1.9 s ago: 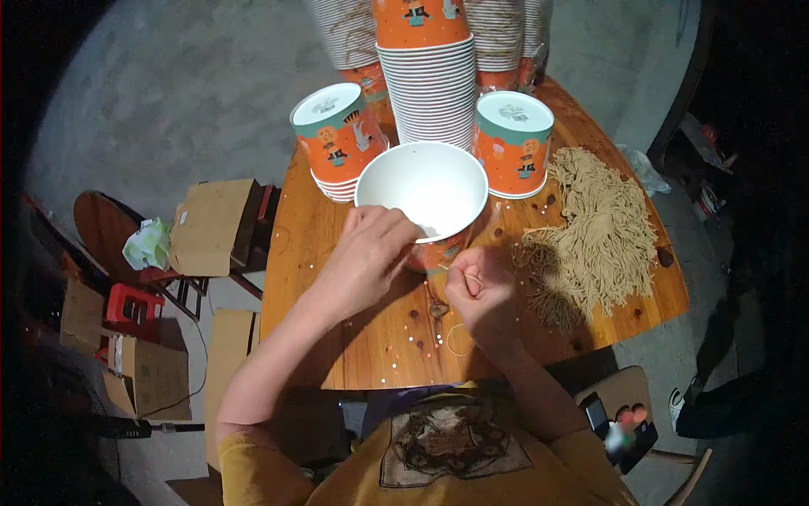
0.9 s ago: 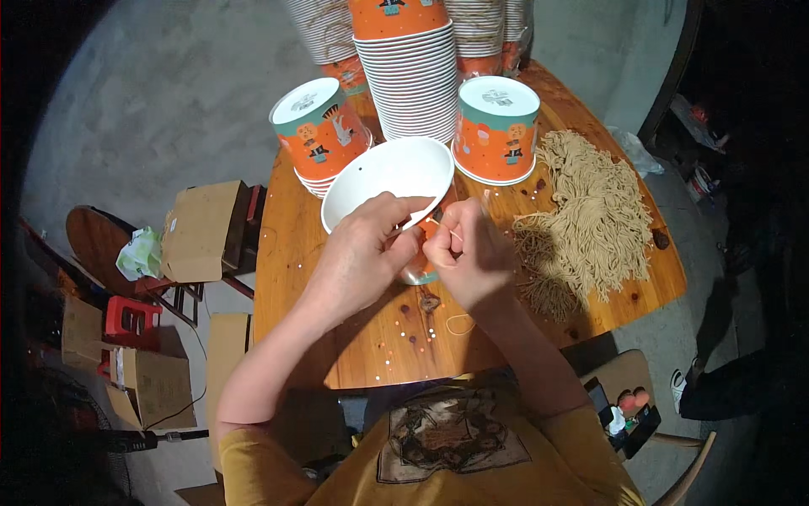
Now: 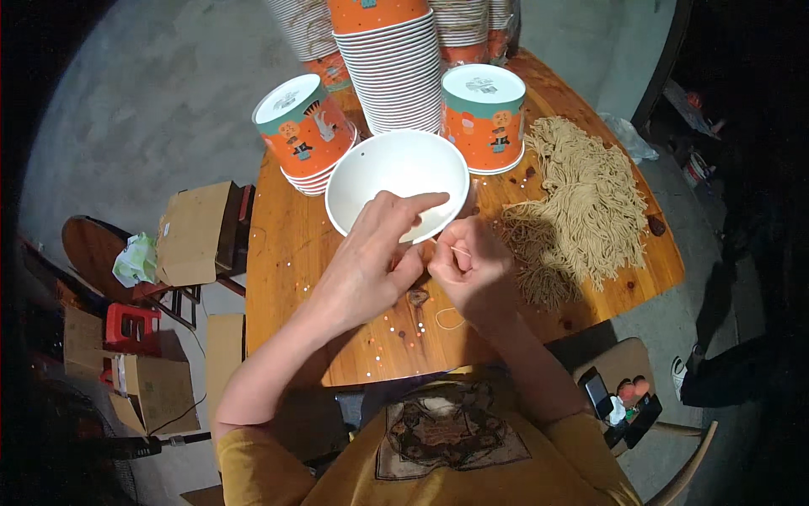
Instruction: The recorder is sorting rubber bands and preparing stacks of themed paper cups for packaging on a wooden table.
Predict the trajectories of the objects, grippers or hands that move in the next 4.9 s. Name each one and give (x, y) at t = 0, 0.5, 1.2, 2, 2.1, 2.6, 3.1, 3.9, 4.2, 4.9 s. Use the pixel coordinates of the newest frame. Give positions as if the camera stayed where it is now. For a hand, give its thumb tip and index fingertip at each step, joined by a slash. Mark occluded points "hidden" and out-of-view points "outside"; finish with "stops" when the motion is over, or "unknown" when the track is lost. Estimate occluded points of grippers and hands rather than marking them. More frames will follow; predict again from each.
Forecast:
length of tan twine: (455, 250) (461, 265) (435, 275) (458, 246) (457, 243) (451, 241) (442, 241) (443, 196) (445, 186) (451, 216)
left hand: (415, 252)/(437, 209) (433, 256)/(422, 256) (427, 279)/(412, 281) (421, 244)/(421, 220) (423, 243)/(425, 218) (426, 243)/(433, 214) (426, 224)/(433, 221) (422, 197)/(429, 178) (434, 216)/(428, 209) (434, 181)/(432, 189)
right hand: (437, 250)/(449, 245) (440, 266)/(450, 257) (436, 274)/(436, 272) (442, 247)/(458, 242) (441, 241)/(456, 238) (440, 232)/(453, 232) (441, 234)/(452, 230) (447, 205)/(449, 195) (438, 192)/(430, 201) (471, 215)/(479, 215)

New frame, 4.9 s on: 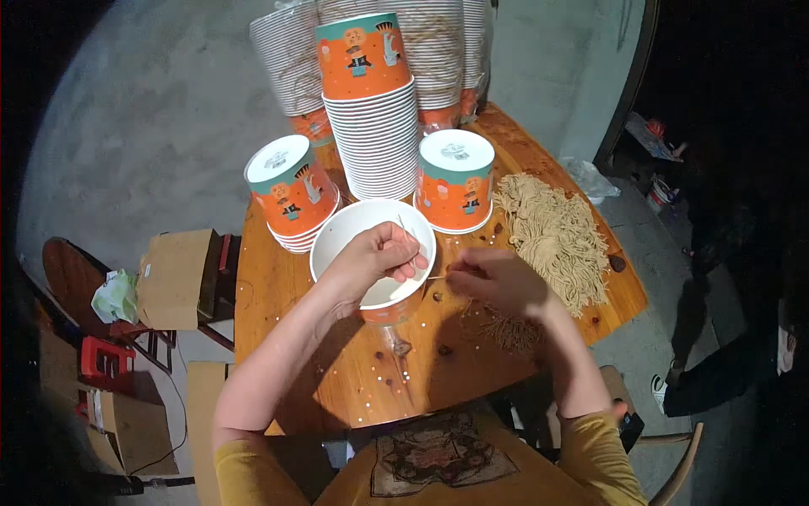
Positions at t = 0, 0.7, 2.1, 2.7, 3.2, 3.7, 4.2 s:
orange paper bucket with white interior: (375, 256) (376, 258) (384, 267) (384, 272) (386, 267) stops
length of tan twine: (432, 276) (439, 251) (436, 265) (443, 263) stops
left hand: (417, 245)/(415, 252) (431, 265)/(436, 270) (430, 272)/(428, 256) (434, 289)/(435, 256) (436, 285)/(441, 255) (428, 279)/(425, 270) (435, 280)/(428, 267)
right hand: (450, 275)/(457, 274) (447, 239)/(446, 241) (443, 275)/(448, 274) stops

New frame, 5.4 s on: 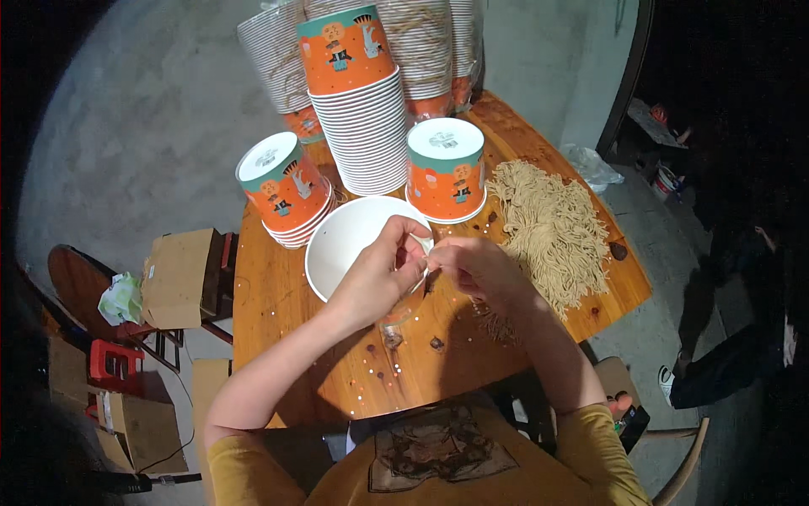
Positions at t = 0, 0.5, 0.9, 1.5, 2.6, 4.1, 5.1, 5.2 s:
orange paper bucket with white interior: (370, 254) (370, 252) (373, 252) (370, 253) (369, 254) (386, 246) (392, 243) (396, 239)
length of tan twine: (426, 250) (431, 251) (427, 256) (427, 266) (431, 267) (390, 243) (389, 245) (387, 237)
left hand: (422, 262)/(423, 241) (424, 259)/(421, 246) (416, 268)/(417, 253) (405, 267)/(409, 267) (404, 261)/(398, 257) (384, 286)/(376, 277) (355, 301)/(369, 285) (349, 289)/(364, 278)
right hand: (435, 259)/(437, 271) (439, 263)/(439, 251) (442, 264)/(439, 259) (442, 268)/(445, 264) (438, 274)/(439, 264) (406, 214)/(409, 216) (400, 220)/(409, 218) (401, 211)/(404, 210)

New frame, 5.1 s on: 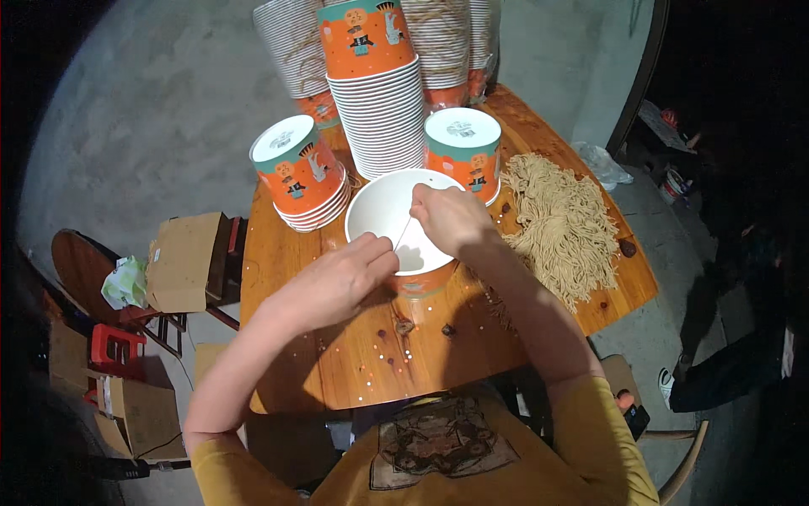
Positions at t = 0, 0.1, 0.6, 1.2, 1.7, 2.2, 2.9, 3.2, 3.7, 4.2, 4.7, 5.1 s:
orange paper bucket with white interior: (408, 229) (412, 225) (383, 230) (388, 228) (388, 228) (387, 224) (373, 229) (379, 229) stops
length of tan twine: (403, 231) (403, 222) (455, 181) (446, 232) (421, 237) (436, 235) (419, 226) (428, 224) (435, 225) (439, 229) (385, 224) (426, 244)
left hand: (369, 286)/(384, 269) (363, 273)/(379, 263) (324, 220)/(338, 210) (451, 309)/(451, 316) (432, 312)/(423, 309) (416, 261)/(410, 242) (399, 278)/(410, 235) (422, 273)/(422, 251) (431, 261)/(420, 261) (430, 275)/(417, 280) (421, 296)/(428, 276) (420, 291)/(417, 274)
right hand: (415, 207)/(424, 205) (418, 197)/(420, 197) (561, 193)/(552, 164) (482, 273)/(468, 262) (435, 313)/(434, 290) (481, 239)/(488, 235) (433, 261)/(442, 258) (436, 270)/(443, 266) (439, 272)/(446, 267) (441, 275)/(444, 272) (437, 284)/(432, 291) (433, 283)/(435, 283)

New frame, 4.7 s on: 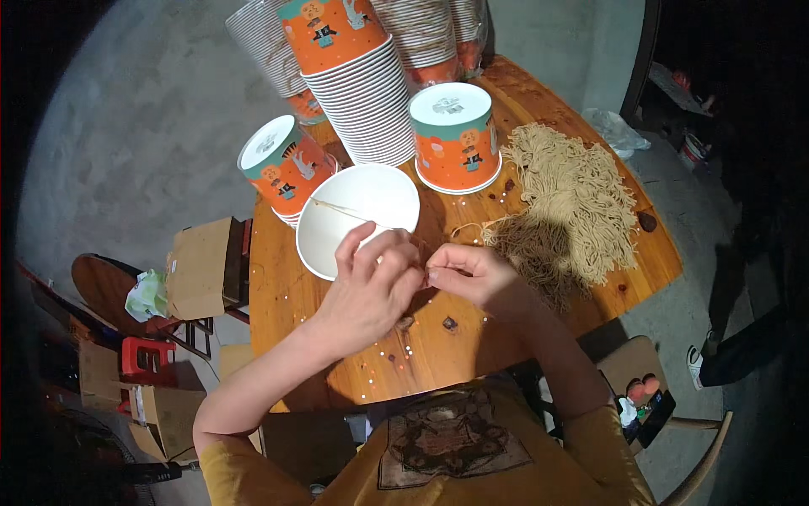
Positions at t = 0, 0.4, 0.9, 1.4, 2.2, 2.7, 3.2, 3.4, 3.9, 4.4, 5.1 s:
orange paper bucket with white interior: (360, 225) (360, 225) (360, 225) (360, 225) (359, 228) (355, 234) (355, 233) (356, 233) (363, 235) (364, 237) (371, 238)
length of tan twine: (367, 219) (413, 236) (405, 230) (398, 222) (408, 216) (400, 217) (406, 206) (410, 209) (421, 216) (413, 211) (404, 206)
left hand: (411, 291)/(416, 271) (409, 286)/(402, 270) (396, 262)/(393, 240) (396, 261)/(396, 233) (401, 235)/(397, 242) (389, 207)/(394, 212) (397, 220)/(401, 213) (396, 215)/(400, 214) (410, 221)/(415, 219) (426, 226)/(433, 220) (434, 228)/(443, 233)
right hand: (428, 277)/(425, 285) (424, 277)/(427, 276) (418, 255)/(427, 245) (414, 247)/(425, 241) (417, 247)/(422, 241) (426, 233)/(419, 213) (421, 237)/(416, 222) (427, 239)/(424, 213) (442, 226)/(448, 220) (409, 223)/(418, 216) (427, 208)/(434, 207)

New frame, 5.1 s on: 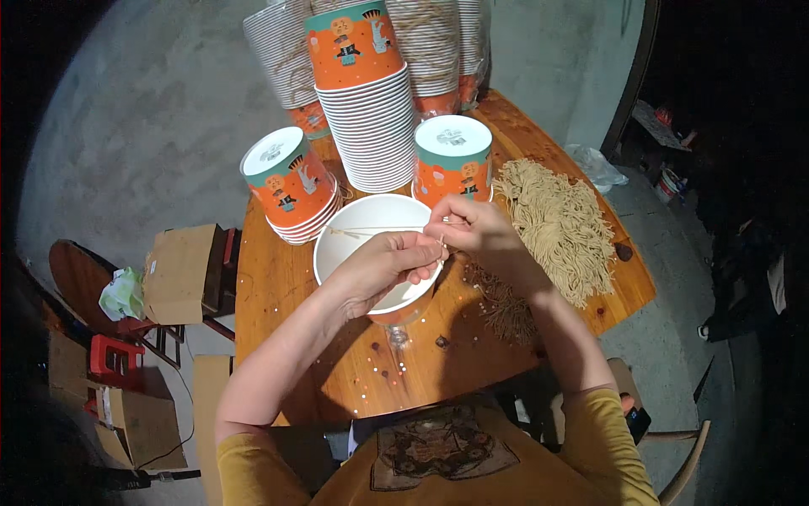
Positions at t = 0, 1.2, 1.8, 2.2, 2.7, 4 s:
orange paper bucket with white interior: (379, 256) (391, 257) (388, 265) (389, 261) (388, 257) (399, 255)
length of tan twine: (411, 228) (448, 251) (447, 244) (441, 243) (457, 246) (459, 246)
left hand: (439, 250)/(444, 256) (458, 263)/(456, 264) (450, 247)/(457, 253) (452, 256)/(460, 263) (449, 243)/(453, 252) (452, 263)/(452, 245)
right hand: (433, 231)/(438, 231) (456, 231)/(458, 238) (445, 224)/(438, 223) (432, 220)/(428, 222) (460, 254)/(470, 244) (480, 237)/(473, 235)

